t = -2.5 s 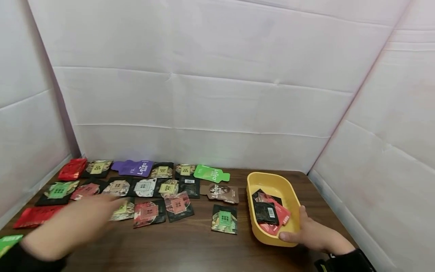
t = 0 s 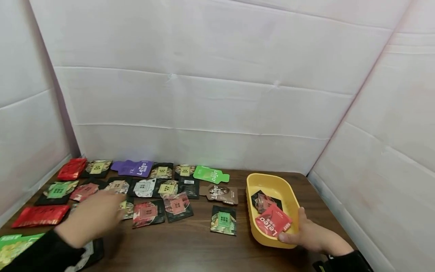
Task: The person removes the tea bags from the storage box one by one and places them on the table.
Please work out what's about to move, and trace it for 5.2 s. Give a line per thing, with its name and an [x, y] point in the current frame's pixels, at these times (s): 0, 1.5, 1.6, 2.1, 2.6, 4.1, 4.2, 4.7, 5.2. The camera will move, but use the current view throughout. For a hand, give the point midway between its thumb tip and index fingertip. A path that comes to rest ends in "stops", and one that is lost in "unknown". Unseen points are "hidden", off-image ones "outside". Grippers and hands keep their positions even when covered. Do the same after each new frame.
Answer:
red LeTea pouch: [273, 221] [230, 218] [205, 227] [135, 248] [148, 236] stops
black and red tea sachet: [270, 204] [270, 204] [270, 204] [270, 204] [270, 204] [283, 211] [285, 209] [252, 218] [197, 235]
left hand: [132, 206] [227, 211] [202, 218] [138, 236] [195, 205] [271, 211] [272, 208] [205, 243] [195, 248]

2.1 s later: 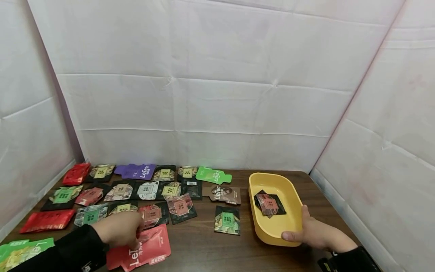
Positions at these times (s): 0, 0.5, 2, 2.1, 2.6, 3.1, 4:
red LeTea pouch: [141, 249] [155, 237] stops
black and red tea sachet: [271, 204] [271, 204] [285, 210] [287, 207] [255, 217] [201, 234] [218, 229]
left hand: [143, 238] [198, 206] [274, 209] [275, 207] [210, 243] [199, 248] [266, 196]

